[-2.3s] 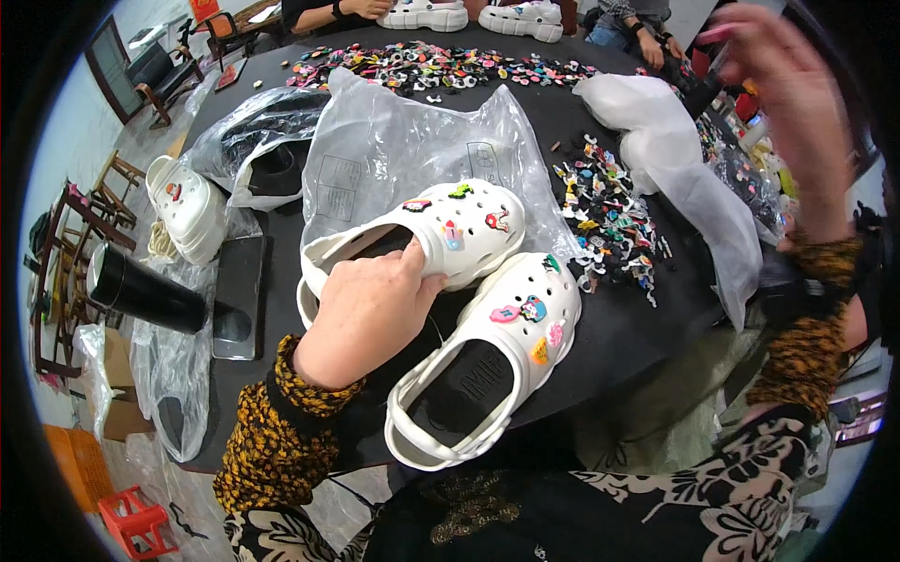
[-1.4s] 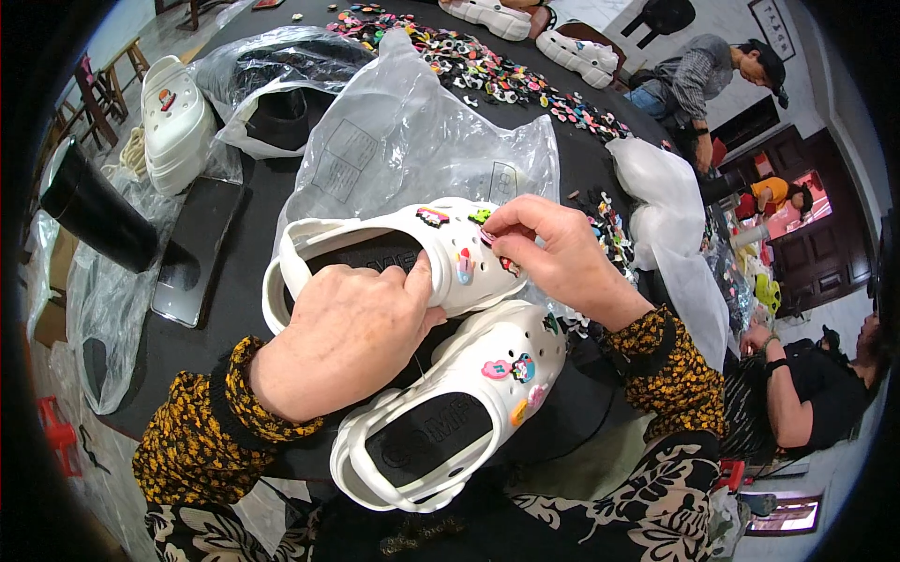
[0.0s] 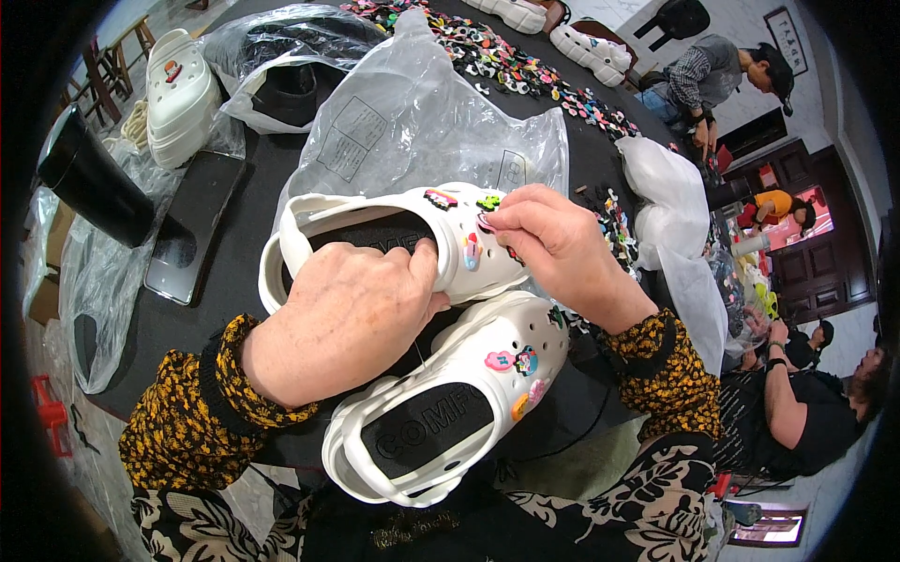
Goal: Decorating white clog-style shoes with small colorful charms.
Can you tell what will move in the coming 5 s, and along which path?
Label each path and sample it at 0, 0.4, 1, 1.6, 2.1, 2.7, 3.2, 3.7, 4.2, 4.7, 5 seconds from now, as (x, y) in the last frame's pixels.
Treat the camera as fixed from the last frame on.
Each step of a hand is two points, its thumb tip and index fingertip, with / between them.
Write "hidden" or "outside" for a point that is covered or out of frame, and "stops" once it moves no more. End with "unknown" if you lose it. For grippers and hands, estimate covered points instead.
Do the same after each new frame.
pink charm: (485, 222) (481, 224) (473, 232) (466, 238) (472, 226) (480, 213) (483, 220) (481, 221) (471, 231) (459, 239) (452, 231)
left hand: (436, 304)/(413, 266) (433, 307)/(408, 279) (432, 308)/(412, 286) (429, 313)/(408, 294) (424, 302)/(403, 285) (426, 298)/(405, 278) (429, 299)/(406, 281) (425, 297)/(407, 275) (427, 302)/(406, 288) (427, 313)/(405, 302) (424, 305)/(411, 291)
right hand: (504, 232)/(495, 220) (517, 248)/(493, 229) (515, 259)/(486, 239) (504, 269)/(480, 249) (501, 249)/(482, 236) (496, 214)/(488, 205) (499, 215)/(491, 210) (505, 227)/(486, 215) (520, 262)/(481, 238) (498, 273)/(468, 249) (489, 264)/(462, 241)

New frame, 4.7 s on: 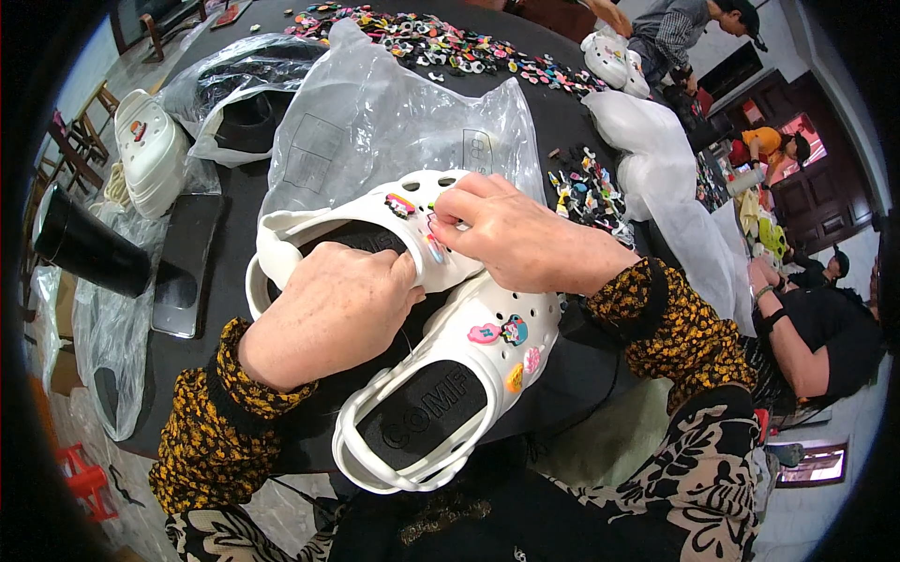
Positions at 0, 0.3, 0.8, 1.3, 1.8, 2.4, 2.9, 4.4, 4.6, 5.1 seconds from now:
pink charm: (432, 222) (424, 216) (440, 198) (434, 196) (433, 199) (423, 220) (427, 214) (440, 209) (440, 203) (449, 207)
left hand: (411, 298)/(387, 292) (407, 292)/(391, 281) (410, 285)/(379, 274) (408, 286)/(379, 275) (411, 292)/(379, 283) (406, 301)/(384, 286) (408, 295)/(380, 285) (414, 268)/(387, 271) (403, 207)/(411, 228) (413, 225)/(425, 207)
right hand: (477, 248)/(443, 230) (467, 240)/(436, 224) (458, 200)/(434, 193) (437, 195)/(419, 177) (437, 206)/(420, 171) (428, 232)/(408, 168) (431, 222)/(413, 155) (494, 228)/(466, 226) (497, 217)/(470, 215) (506, 233)/(480, 233)

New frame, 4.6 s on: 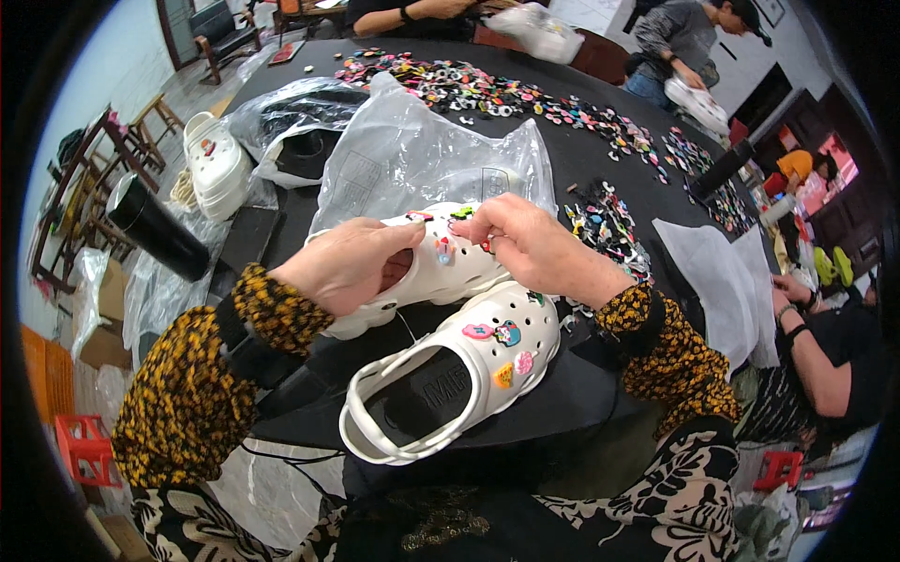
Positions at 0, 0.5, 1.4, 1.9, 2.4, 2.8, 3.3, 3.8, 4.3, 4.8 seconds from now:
white clog with charms: (415, 263) (418, 258) (417, 260) (422, 258) (405, 234) (410, 246) (413, 242) (418, 241) (410, 243) (409, 244)
pink charm: (454, 228) (461, 230) (457, 243) (456, 226) (435, 207) (438, 221) (429, 215) (433, 216) (421, 216) (422, 217)
left hand: (423, 229)/(433, 249) (432, 244)/(446, 233) (430, 255)/(445, 241) (417, 236)/(433, 226) (396, 220)/(410, 213) (402, 238)/(410, 246) (381, 270)/(361, 270) (391, 270)/(378, 266) (379, 273)/(369, 262) (373, 268)/(366, 256)
right hand: (503, 241)/(478, 238) (510, 254)/(486, 252) (493, 256)/(478, 256) (495, 217)/(487, 208) (553, 209)/(541, 202) (582, 209)/(572, 204) (591, 218)/(583, 215) (580, 240)/(569, 228) (627, 228)/(619, 219) (624, 234)/(623, 226)

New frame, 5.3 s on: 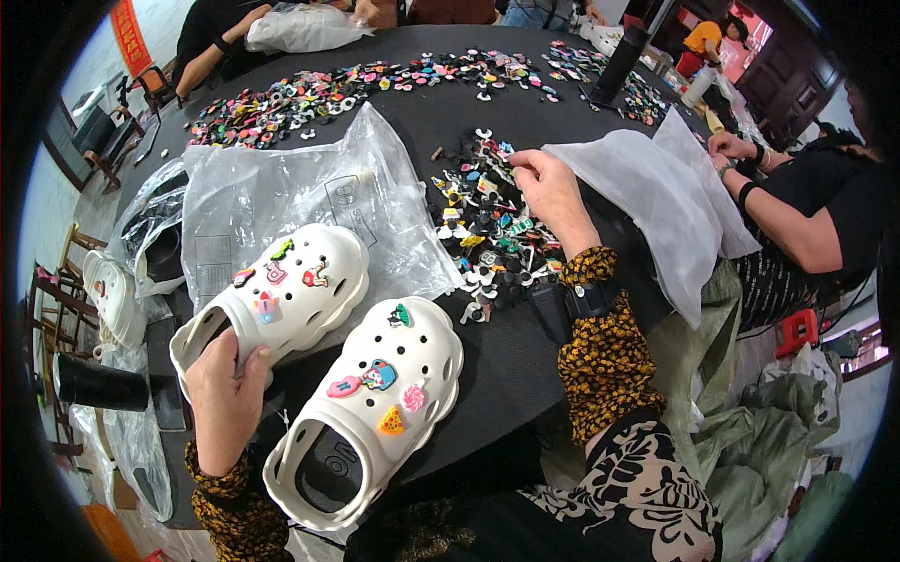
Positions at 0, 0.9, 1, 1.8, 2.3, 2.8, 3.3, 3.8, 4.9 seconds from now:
blue charm: hidden hidden hidden hidden hidden (484, 245) (485, 242) (479, 260) (353, 258)
left hand: (257, 351)/(244, 346) (273, 354)/(255, 351) (273, 355)/(255, 352) (271, 350)/(253, 346) (268, 349)/(250, 342) (270, 346)/(251, 342) stops
right hand: (517, 168)/(513, 157) (484, 181)/(478, 173) (484, 182)/(477, 174) (484, 179)/(477, 177) (472, 220)/(470, 214) (488, 244)/(492, 240) (494, 238)/(493, 234) (491, 258)/(481, 243) (360, 252)/(342, 248)

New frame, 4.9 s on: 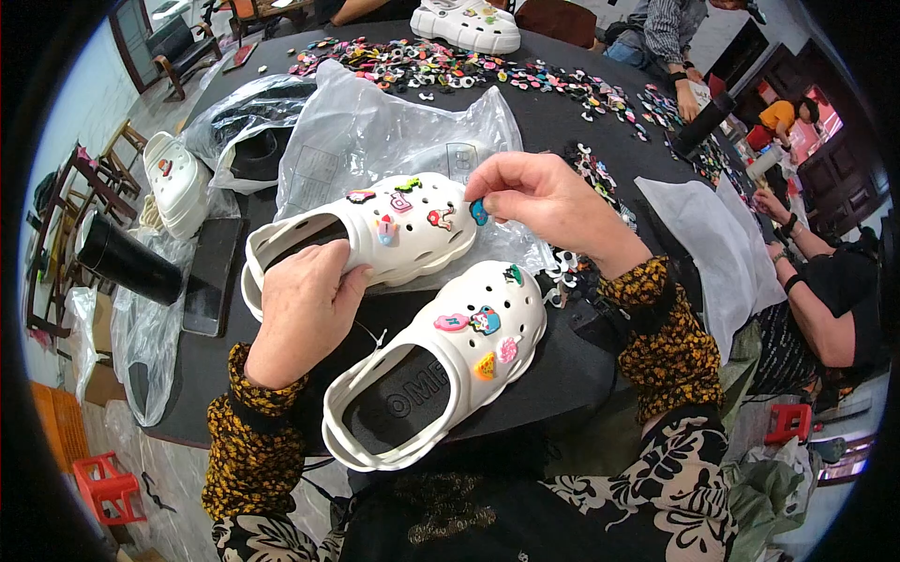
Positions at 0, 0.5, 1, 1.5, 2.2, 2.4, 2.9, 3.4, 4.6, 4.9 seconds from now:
blue charm: (478, 211) (444, 193) (445, 192) (448, 195) (451, 195) (460, 198) (547, 262) (527, 307) (503, 297) (504, 299)
left hand: (365, 272)/(340, 273) (363, 273)/(334, 278) (363, 270)/(337, 276) (365, 272)/(338, 275) (366, 274)/(339, 278) (363, 276)/(336, 280) (359, 264)/(330, 270) (334, 261)/(328, 231) (462, 433)/(438, 397) (472, 385)/(448, 396)
right hand: (487, 208)/(470, 200) (451, 184)/(446, 179) (454, 181)/(445, 178) (456, 191)/(453, 186) (466, 193)/(459, 189) (475, 189)/(470, 188) (565, 264)/(559, 254) (538, 326)/(542, 309) (530, 319)/(518, 296) (531, 321)/(517, 295)

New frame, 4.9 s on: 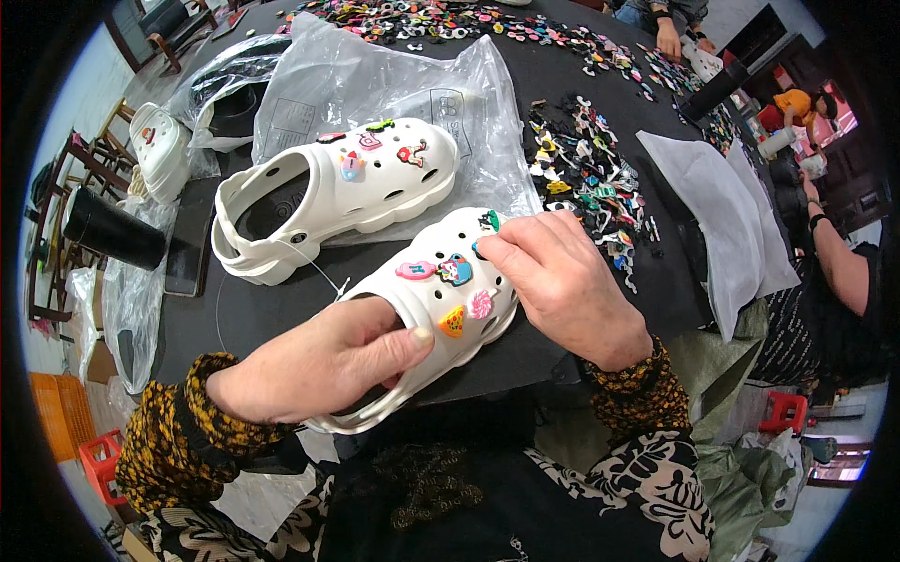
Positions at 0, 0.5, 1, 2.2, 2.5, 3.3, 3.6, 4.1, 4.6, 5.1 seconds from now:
blue charm: (480, 249) (477, 251) (469, 257) (470, 245) (477, 244) (466, 244) (463, 247) (455, 254) (465, 246) (480, 248)
left hand: (434, 343)/(415, 356) (429, 334)/(436, 329) (422, 333)/(417, 355) (419, 321)/(421, 292) (419, 314)/(428, 295) (420, 319)/(435, 313) (418, 330)/(425, 310) (414, 332)/(420, 314) (422, 314)/(431, 309) (425, 325)/(431, 328)
right hand: (509, 274)/(494, 245) (512, 294)/(490, 254) (507, 301)/(480, 263) (490, 252)/(484, 240) (500, 245)/(494, 238) (470, 253)/(448, 204) (464, 262)/(445, 211) (455, 258)/(448, 200) (472, 249)/(459, 186) (488, 205)/(464, 186)

